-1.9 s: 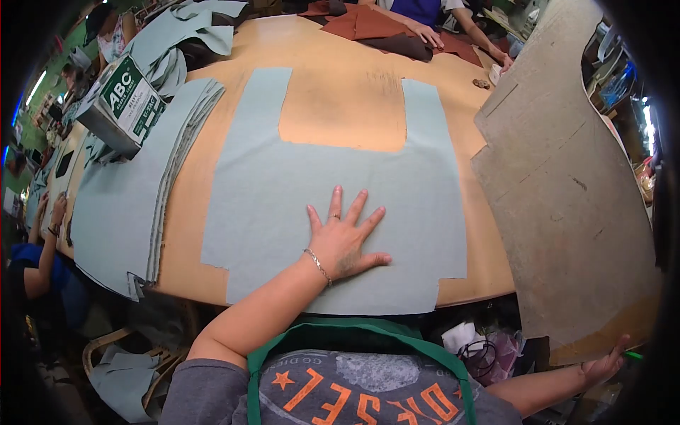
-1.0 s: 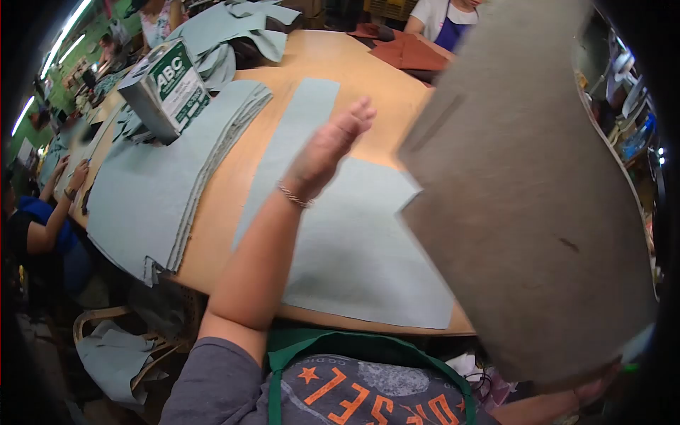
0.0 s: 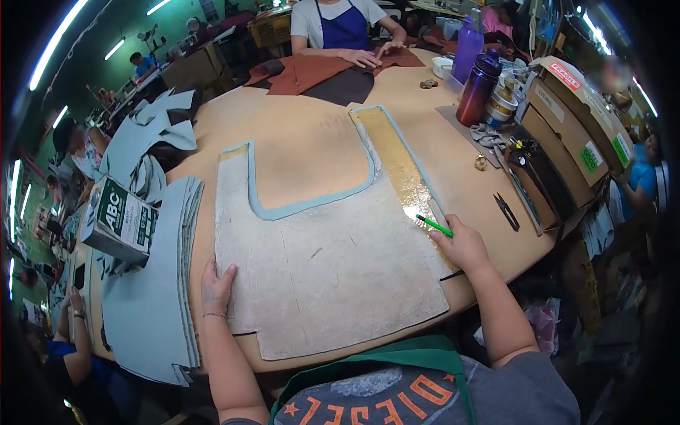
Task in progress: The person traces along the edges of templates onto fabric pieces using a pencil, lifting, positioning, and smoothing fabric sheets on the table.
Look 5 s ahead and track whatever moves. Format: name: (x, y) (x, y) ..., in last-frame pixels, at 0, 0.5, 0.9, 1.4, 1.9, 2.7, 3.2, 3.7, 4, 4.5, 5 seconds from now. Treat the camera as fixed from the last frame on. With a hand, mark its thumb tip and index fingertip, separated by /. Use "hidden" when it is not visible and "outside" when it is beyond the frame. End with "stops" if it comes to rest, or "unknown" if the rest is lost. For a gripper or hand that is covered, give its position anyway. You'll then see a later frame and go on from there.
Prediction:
U-shaped cardboard template: (324, 260) (327, 262) (332, 258) (341, 252) (346, 251) (331, 251) (334, 253) (334, 250) (335, 250) (320, 257) (325, 261)
green pencil: (435, 225) (434, 224) (440, 226) (443, 222) (452, 221) (448, 234) (448, 233) (448, 233) (450, 231) (320, 275) (242, 317)
left hand: (234, 266)/(220, 250) (244, 266)/(221, 247) (245, 277)/(225, 251) (244, 280)/(217, 254) (242, 281)/(221, 253) (241, 278)/(225, 258) (243, 279)/(219, 254) (241, 280)/(216, 256) (228, 305)/(204, 280) (238, 315)/(210, 285) (238, 317)/(210, 285)
right hand: (434, 234)/(449, 227) (439, 241)/(448, 222) (443, 240)/(451, 217) (445, 231)/(448, 211) (451, 241)/(460, 222) (447, 251)/(453, 232) (448, 250)/(452, 229) (449, 250)/(452, 228) (451, 247)/(454, 227) (309, 284)/(311, 286) (230, 330)/(232, 326)

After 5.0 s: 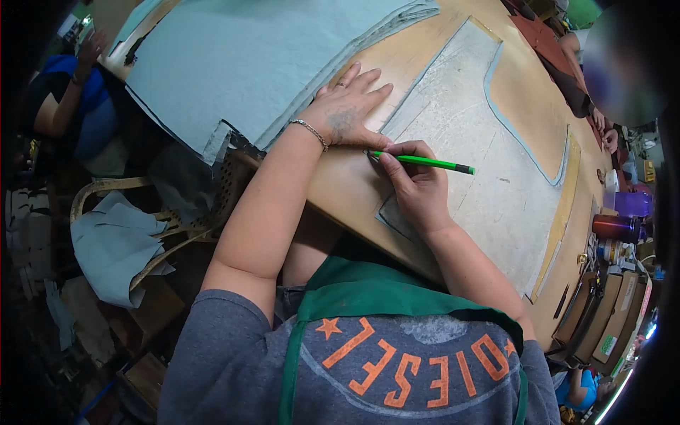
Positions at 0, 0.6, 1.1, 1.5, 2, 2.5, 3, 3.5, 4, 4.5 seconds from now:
green pencil: (423, 161) (443, 171) (435, 167) (448, 172) (436, 243) (510, 311) (520, 307) (437, 232) (534, 324) (543, 319)
right hand: (384, 157)/(389, 154) (403, 167)/(407, 169) (398, 164)/(404, 164) (410, 173)/(416, 176) (397, 236)/(410, 230) (489, 301)/(492, 299) (500, 297)/(507, 294) (399, 230)/(408, 227) (518, 316)/(519, 315) (538, 304)/(537, 305)

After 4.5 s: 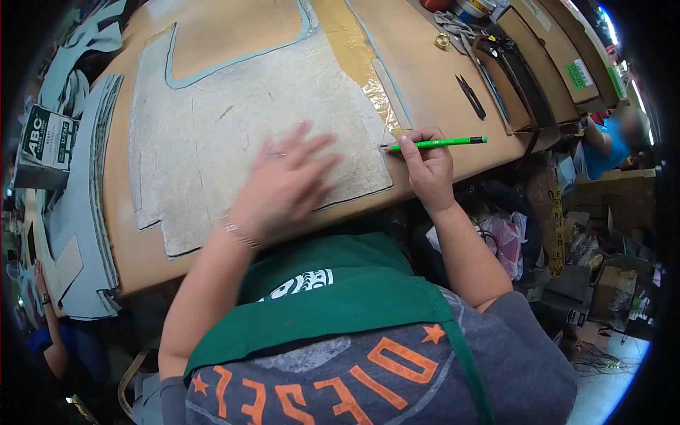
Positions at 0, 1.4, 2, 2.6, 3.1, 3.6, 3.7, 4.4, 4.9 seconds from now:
green pencil: (436, 143) (422, 119) (109, 173) (109, 175) (125, 64) (136, 22) (120, 43) (105, 192) (112, 98)
left hand: (318, 187)/(324, 156) (201, 128)/(192, 111) (180, 128)/(160, 104) (185, 120)/(160, 103) (183, 117)/(165, 99) (183, 116)/(165, 99) (183, 116)/(165, 100) (174, 122)/(156, 104) (182, 121)/(161, 104)
right hand: (402, 140)/(407, 141) (402, 115)/(397, 119) (114, 199)/(118, 186) (114, 202)/(118, 190) (122, 83)/(128, 78) (126, 40)/(132, 36) (112, 56)/(118, 51) (114, 221)/(117, 209) (114, 117)/(119, 111)

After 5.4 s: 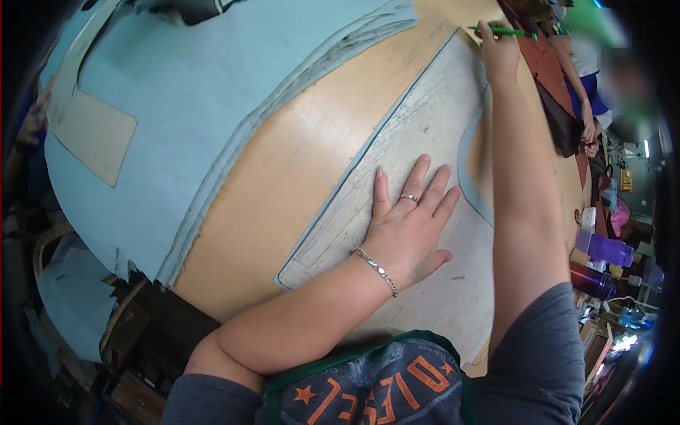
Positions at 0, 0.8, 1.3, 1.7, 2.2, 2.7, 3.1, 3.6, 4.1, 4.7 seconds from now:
green pencil: (503, 31) (529, 134) (523, 65) (500, 30) (505, 34) (528, 79) (491, 150) (523, 248) (561, 241) (542, 103)
left hand: (446, 250)/(455, 189) (477, 107)/(479, 86) (485, 87)/(483, 64) unknown
right hand: (480, 25)/(485, 29) (522, 118)/(518, 120) (503, 51)/(501, 56) (480, 23)/(482, 27) (483, 31)/(486, 35) (510, 68)/(513, 73) (480, 144)/(491, 132) (509, 236)/(517, 236) (548, 237)/(549, 236) (531, 95)/(529, 97)

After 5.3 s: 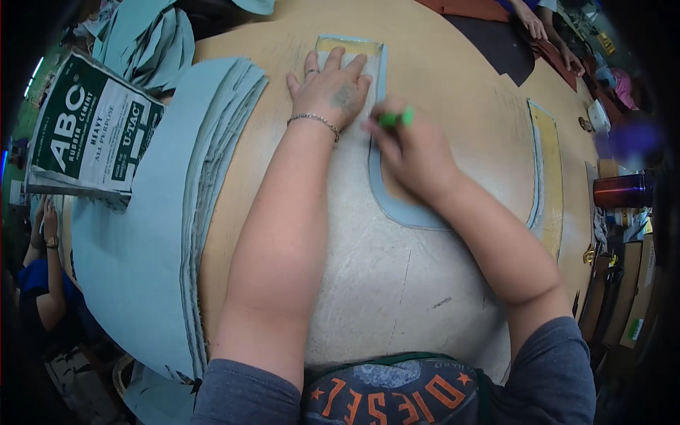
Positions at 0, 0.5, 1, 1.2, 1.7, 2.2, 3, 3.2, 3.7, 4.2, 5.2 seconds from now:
green pencil: (391, 119) (564, 226) (553, 90) (563, 98) (558, 93) (580, 122) (606, 216) (585, 158) (585, 210) (581, 153) (584, 160)
left hand: (364, 80)/(359, 57) (364, 80)/(357, 57) (361, 80)/(355, 57) (359, 79)/(355, 56) (549, 159)/(546, 131) (550, 165)/(546, 132) (547, 196)/(548, 140) stops
right hand: (373, 128)/(378, 113) (538, 228)/(540, 224) (539, 94)/(538, 94) (550, 90)/(546, 91) (547, 94)/(549, 96) (568, 114)/(568, 117) (593, 200)/(588, 199) (576, 147)/(574, 148) (576, 192)/(575, 193) (571, 151)/(571, 151) (576, 152)/(575, 153)

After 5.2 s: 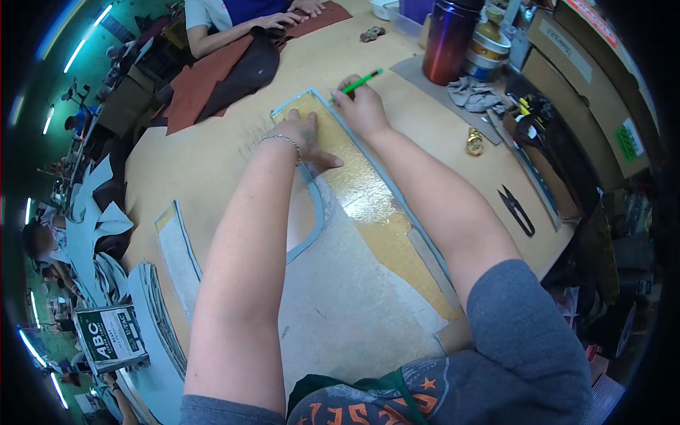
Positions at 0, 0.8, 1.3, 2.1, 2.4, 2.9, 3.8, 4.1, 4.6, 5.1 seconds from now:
U-shaped cardboard template: (308, 324) (308, 324) (299, 331) (325, 331) (336, 299) (350, 286) (356, 233) (358, 244) (356, 284) (341, 289)
light blue U-shaped fabric sheet: (303, 246) (303, 246) (303, 246) (303, 246) (279, 263) (219, 389) outside stops
green pencil: (356, 85) (512, 351) (438, 272) (492, 270) (487, 248) (488, 242) (488, 221) (476, 230) (479, 220) (477, 223)
stack of light blue fabric sheets: (157, 351) (157, 351) (157, 351) (157, 351) (157, 351) (157, 351) (157, 351) (157, 351) (179, 377) (173, 360)
left hand: (335, 170)/(308, 115) (337, 162)/(309, 122) (216, 364)/(208, 360) (225, 371)/(215, 362) (233, 370)/(214, 369) (154, 414)/(153, 401) outside outside (205, 412)/(200, 413) (182, 411)/(183, 415)
right hand: (334, 95)/(341, 94) (485, 338)/(490, 333) (450, 287)/(453, 277) (471, 297)/(484, 280) (480, 265)/(493, 258) (481, 257)/(495, 248) (481, 234)/(496, 206) (473, 245)/(486, 219) (475, 238)/(486, 230) (475, 237)/(484, 233)

